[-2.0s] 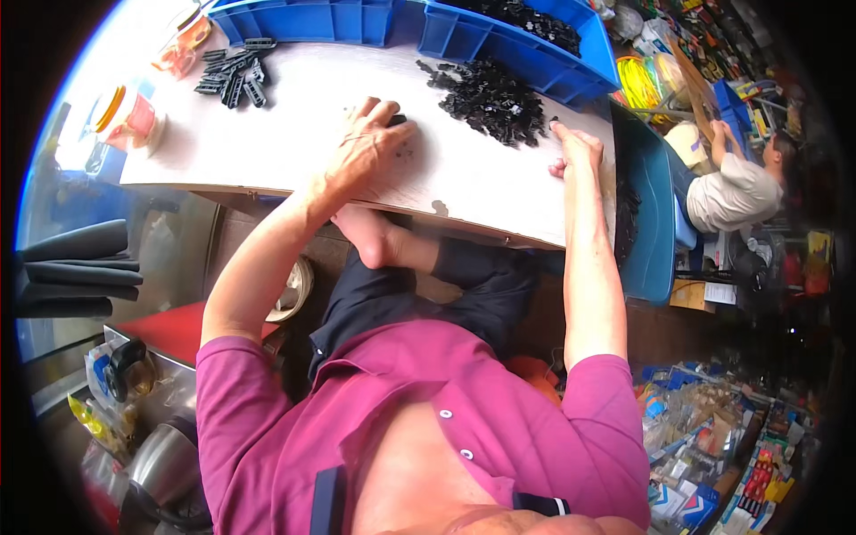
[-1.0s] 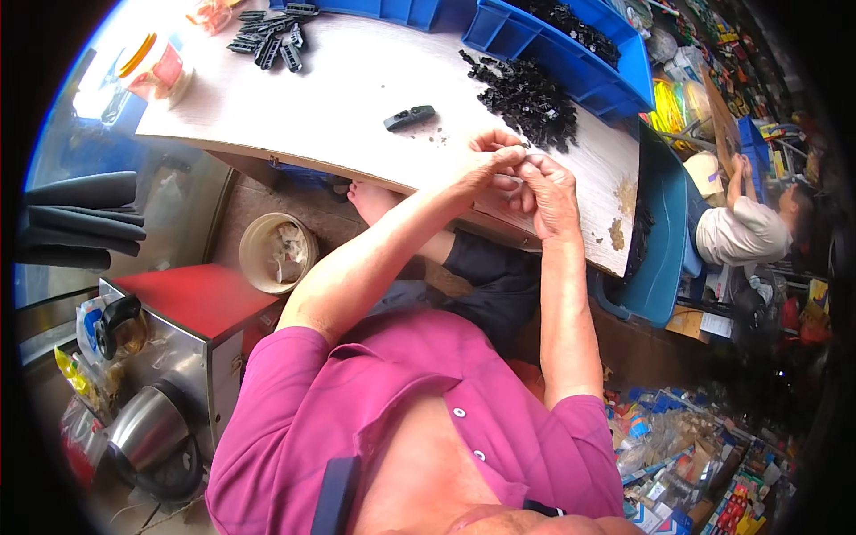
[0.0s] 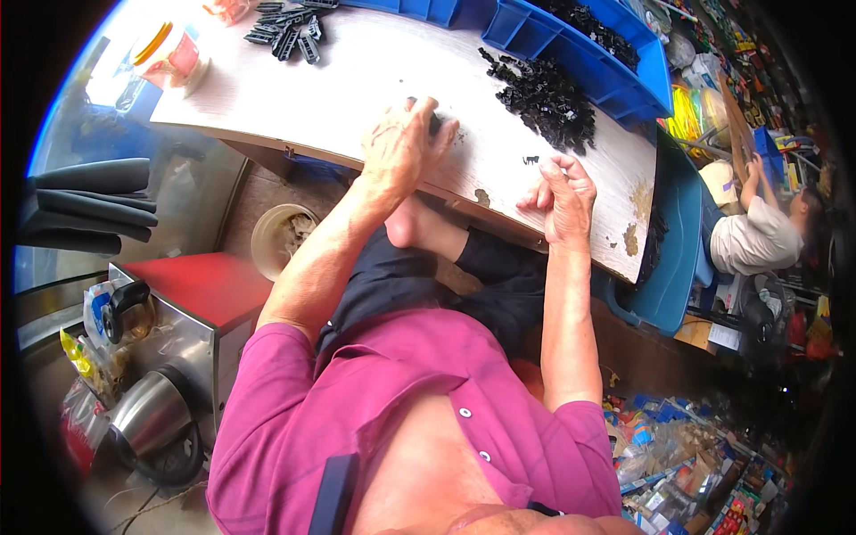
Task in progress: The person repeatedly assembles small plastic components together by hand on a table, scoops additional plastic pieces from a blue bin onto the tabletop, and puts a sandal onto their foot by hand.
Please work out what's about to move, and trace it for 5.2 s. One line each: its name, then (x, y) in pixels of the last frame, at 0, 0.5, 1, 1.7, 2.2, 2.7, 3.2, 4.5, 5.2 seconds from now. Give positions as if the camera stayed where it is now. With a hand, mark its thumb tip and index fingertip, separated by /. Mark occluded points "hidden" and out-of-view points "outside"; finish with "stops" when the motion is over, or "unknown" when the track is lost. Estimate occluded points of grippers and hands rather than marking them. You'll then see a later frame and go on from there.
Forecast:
black oblong plastic housing: (431, 124) (449, 118) (511, 158) (515, 160) (520, 168) (654, 211) hidden hidden hidden
black oblong plastic housing: hidden hidden hidden hidden hidden hidden (350, 47) (370, 62) (370, 62)
left hand: (449, 125)/(435, 105) (446, 134)/(442, 117) (523, 170)/(525, 155) (515, 145)/(517, 151) (519, 158)/(518, 156) (325, 62)/(327, 46) (353, 61)/(350, 39) (503, 118)/(509, 107) (504, 145)/(508, 134)
right hand: (545, 164)/(546, 159) (555, 159)/(552, 158) (538, 158)/(540, 156) (531, 151)/(530, 150) (542, 157)/(535, 165) (661, 216)/(647, 226) (560, 144)/(560, 146) (546, 140)/(541, 145) (542, 147)/(542, 147)

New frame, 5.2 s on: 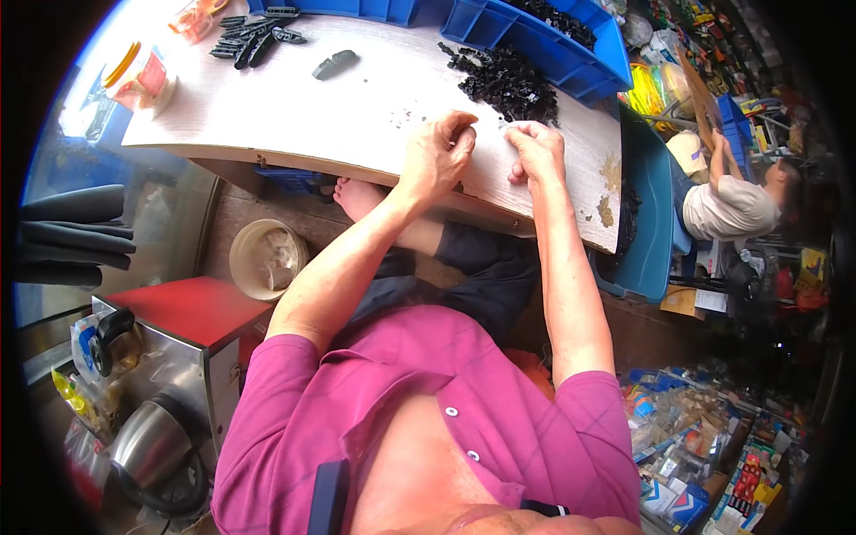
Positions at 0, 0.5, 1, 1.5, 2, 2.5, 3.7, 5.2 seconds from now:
black oblong plastic housing: (336, 64) (336, 64) (336, 64) (336, 64) (342, 60) (425, 114) (482, 134) (516, 144)
left hand: (470, 131)/(473, 121) (504, 120)/(507, 116) (483, 116)/(488, 126) (435, 105)/(420, 93) (339, 71)/(329, 57) (431, 121)/(427, 103) (476, 143)/(473, 129) (441, 55)/(445, 36)
right hand: (507, 131)/(507, 131) (506, 128)/(502, 130) (496, 127)/(498, 129) (508, 136)/(507, 136) (504, 132)/(504, 126) (508, 134)/(506, 130) (518, 132)/(515, 129) (537, 143)/(525, 165)

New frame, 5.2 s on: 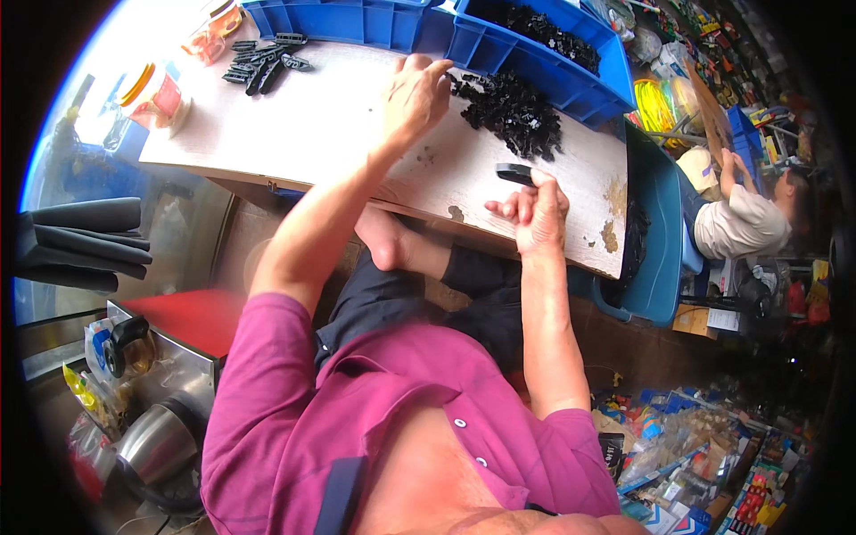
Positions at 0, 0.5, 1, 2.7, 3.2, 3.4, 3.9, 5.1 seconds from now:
black oblong plastic housing: hidden hidden hidden (393, 81) (402, 104) (451, 138) (487, 157) (573, 170)
small black plastic clip: hidden (451, 85) (500, 150) (501, 153) (504, 148) (511, 148) hidden hidden
left hand: (446, 82)/(450, 62) (447, 90)/(444, 86) (496, 142)/(495, 148) (378, 95)/(390, 70) (404, 113)/(399, 102) (455, 146)/(451, 130) (498, 165)/(499, 152) (461, 97)/(452, 82)
right hand: (540, 171)/(528, 194) (627, 190)/(617, 199) (508, 146)/(504, 145) (514, 152)/(512, 155) (518, 149)/(515, 149) (526, 149)/(519, 147) (511, 153)/(511, 153) (590, 175)/(578, 205)

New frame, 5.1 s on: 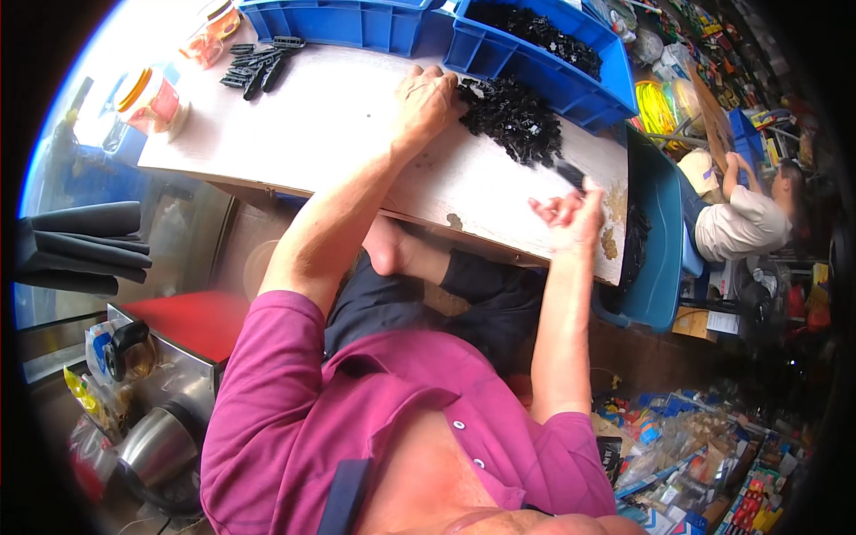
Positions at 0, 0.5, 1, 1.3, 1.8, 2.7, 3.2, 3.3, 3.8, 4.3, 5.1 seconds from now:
black oblong plastic housing: hidden hidden hidden hidden (317, 76) (361, 82) (443, 145) (457, 157) (484, 166) (491, 167) (548, 171)
small black plastic clip: hidden (462, 130) (487, 157) (490, 158) (489, 157) (491, 158) (498, 152) (501, 152) hidden hidden hidden
left hand: (459, 101)/(450, 86) (456, 121)/(461, 125) (481, 151)/(480, 157) (290, 71)/(274, 66) (313, 76)/(303, 68) (359, 92)/(355, 76) (453, 153)/(449, 137) (471, 161)/(464, 149) (507, 176)/(498, 165) (488, 157)/(492, 161) (464, 88)/(470, 71)
right hand: (589, 180)/(576, 210) (564, 170)/(558, 171) (495, 158)/(494, 156) (506, 157)/(503, 159) (504, 155)/(502, 157) (505, 158)/(502, 158) (516, 155)/(508, 154) (520, 156)/(510, 154) (507, 165)/(508, 163) (505, 155)/(503, 158) (572, 172)/(563, 212)

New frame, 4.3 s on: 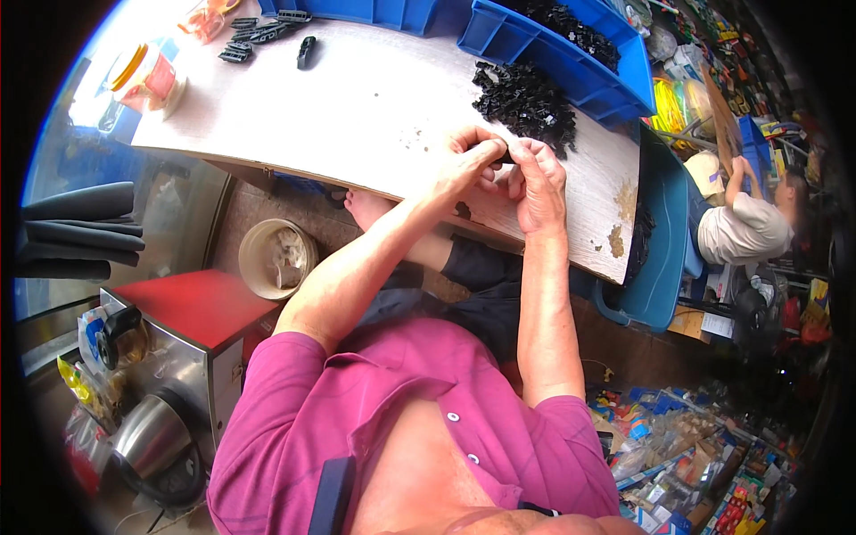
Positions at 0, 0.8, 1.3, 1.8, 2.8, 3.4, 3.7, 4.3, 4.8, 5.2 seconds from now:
black oblong plastic housing: (504, 155) (562, 164) hidden hidden hidden hidden hidden hidden hidden hidden
black oblong plastic housing: (306, 52) (306, 52) (306, 52) (306, 52) (392, 83) (489, 151) (497, 155) (494, 158) (618, 181) hidden
small black plastic clip: hidden hidden (487, 79) (509, 136) (506, 137) (504, 147) hidden hidden hidden hidden
left hand: (501, 145)/(505, 149) (478, 71)/(486, 54) (485, 89)/(484, 78) (499, 146)/(499, 137) (384, 94)/(382, 83) (497, 158)/(499, 146) (495, 139)/(494, 144) (494, 141)/(493, 148) (474, 79)/(468, 72) (480, 99)/(477, 92)
right hand: (520, 144)/(517, 147) (586, 166)/(574, 207) (614, 183)/(604, 186) (517, 147)/(517, 141) (522, 142)/(521, 138) (514, 150)/(517, 146) (512, 148)/(514, 145) (509, 147)/(499, 159) (633, 189)/(617, 205) (596, 169)/(590, 171)

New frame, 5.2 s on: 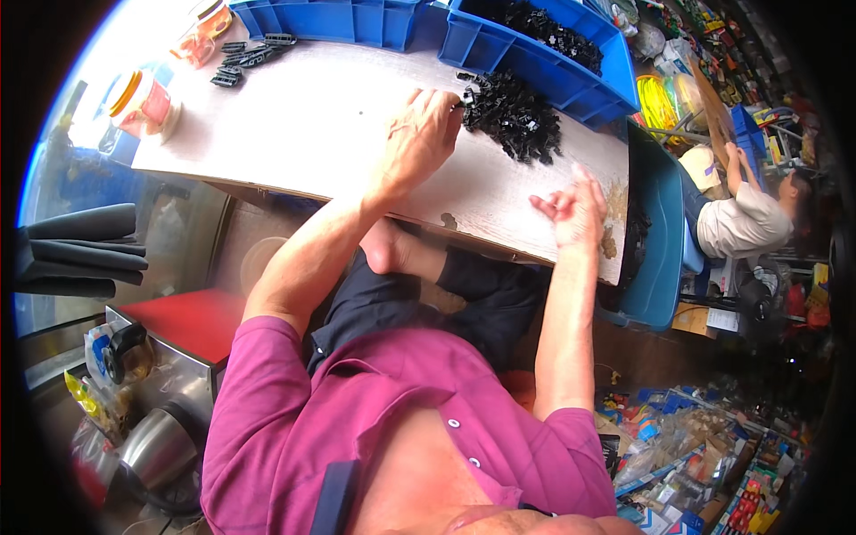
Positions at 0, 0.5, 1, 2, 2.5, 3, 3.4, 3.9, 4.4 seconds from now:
black oblong plastic housing: hidden hidden hidden (338, 75) (357, 86) (394, 127) (404, 145) (460, 161) (464, 163)
black oblong plastic housing: (280, 40) (280, 40) (280, 40) (318, 49) stops
small black plastic clip: (459, 104) (482, 159) (465, 161) (472, 160) (475, 157) (474, 155) (474, 155) (482, 152) hidden
left hand: (459, 111)/(455, 104) (470, 171)/(471, 165) (359, 100)/(351, 74) (328, 77)/(327, 57) (359, 93)/(352, 84) (398, 131)/(397, 113) (403, 148)/(403, 125) (462, 169)/(458, 155) (475, 170)/(472, 158)
right hand: (582, 171)/(577, 173) (493, 155)/(492, 157) (478, 154)/(476, 161) (486, 154)/(483, 162) (491, 152)/(487, 159) (489, 150)/(485, 158) (489, 149)/(486, 158) (499, 155)/(492, 153) (491, 158)/(490, 157)

